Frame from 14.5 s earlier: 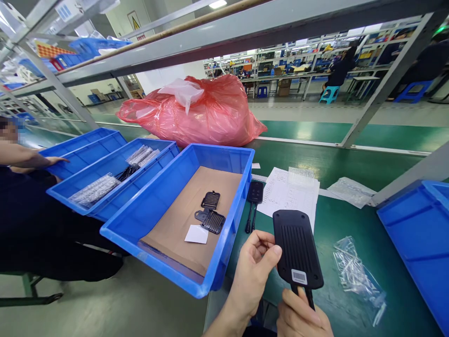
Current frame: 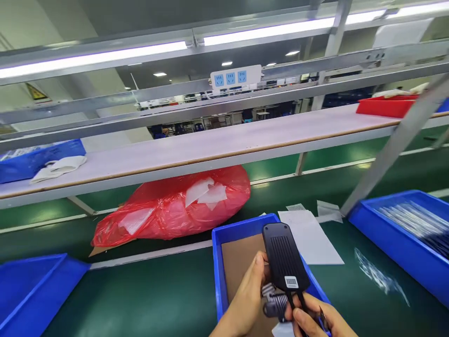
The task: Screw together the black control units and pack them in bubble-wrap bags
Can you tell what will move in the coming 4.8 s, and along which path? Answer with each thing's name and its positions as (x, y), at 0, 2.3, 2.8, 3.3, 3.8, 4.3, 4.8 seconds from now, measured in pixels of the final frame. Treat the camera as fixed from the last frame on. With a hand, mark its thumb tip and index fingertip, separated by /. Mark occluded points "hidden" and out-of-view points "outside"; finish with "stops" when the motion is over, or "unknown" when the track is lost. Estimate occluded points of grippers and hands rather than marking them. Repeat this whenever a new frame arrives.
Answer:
black control unit with cables: (285, 256) hidden (375, 304) (374, 308) (390, 320) (394, 324) (376, 312)
black ribbed mounting bracket: (276, 306) (339, 318) (345, 306) (350, 297) (354, 289) (356, 289) hidden
left hand: (260, 251)/(285, 260) (350, 315)/(326, 308) (377, 314)/(362, 290) (383, 313)/(352, 291) (399, 328)/(358, 298) (400, 330)/(359, 300) (357, 310)/(350, 291)

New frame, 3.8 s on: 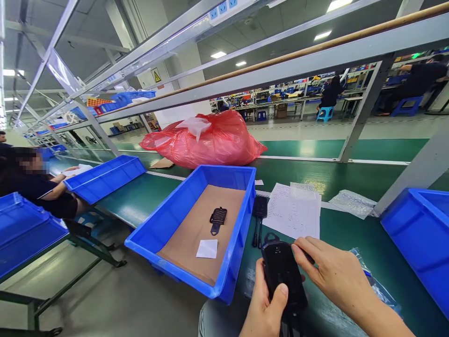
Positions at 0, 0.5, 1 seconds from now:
left hand: (283, 280)/(277, 255) (283, 284)/(277, 257) (262, 256)/(283, 258)
right hand: (296, 247)/(299, 256) (295, 258)/(312, 276) (307, 274)/(301, 280)

